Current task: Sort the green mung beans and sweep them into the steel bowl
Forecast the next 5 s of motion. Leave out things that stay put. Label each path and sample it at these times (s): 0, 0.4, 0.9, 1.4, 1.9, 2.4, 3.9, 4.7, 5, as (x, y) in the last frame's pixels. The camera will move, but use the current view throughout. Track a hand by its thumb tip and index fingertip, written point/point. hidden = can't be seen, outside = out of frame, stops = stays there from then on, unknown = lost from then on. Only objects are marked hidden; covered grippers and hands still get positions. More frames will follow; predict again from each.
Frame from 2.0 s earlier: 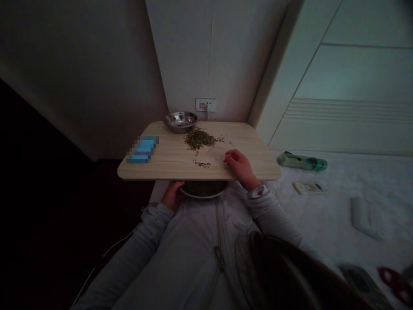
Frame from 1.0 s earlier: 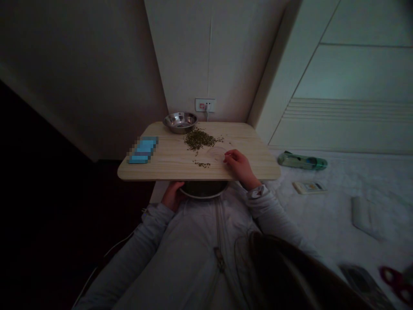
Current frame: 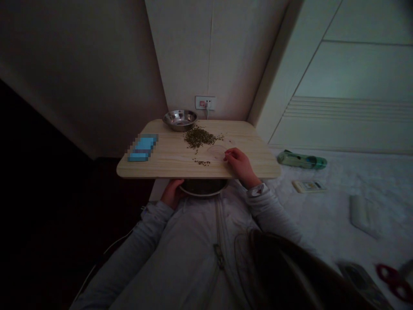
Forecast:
clear plastic scraper: (217, 152) (217, 152) (217, 152) (217, 152) (217, 152) (217, 152) (216, 152) (216, 153) (214, 161)
right hand: (227, 155)/(225, 154) (226, 155)/(225, 155) (227, 155)/(225, 155) (227, 155)/(225, 155) (227, 155)/(225, 154) (227, 155)/(225, 154) (226, 155)/(225, 155) (227, 155)/(225, 153) (229, 161)/(224, 163)

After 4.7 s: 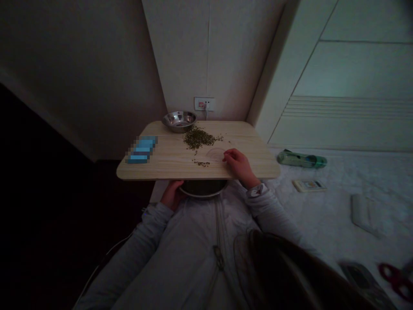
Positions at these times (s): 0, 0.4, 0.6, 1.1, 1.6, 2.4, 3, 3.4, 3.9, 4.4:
clear plastic scraper: (216, 153) (214, 162) (215, 162) (214, 160) (217, 156) (210, 161) (209, 162) (208, 166) (212, 159) (210, 162)
right hand: (226, 156)/(225, 154) (229, 162)/(224, 163) (228, 161)/(223, 163) (226, 160)/(222, 161) (229, 159)/(226, 157) (221, 159)/(215, 156) (221, 159)/(215, 156) (220, 161)/(214, 159) (223, 157)/(219, 154) (222, 158)/(217, 156)

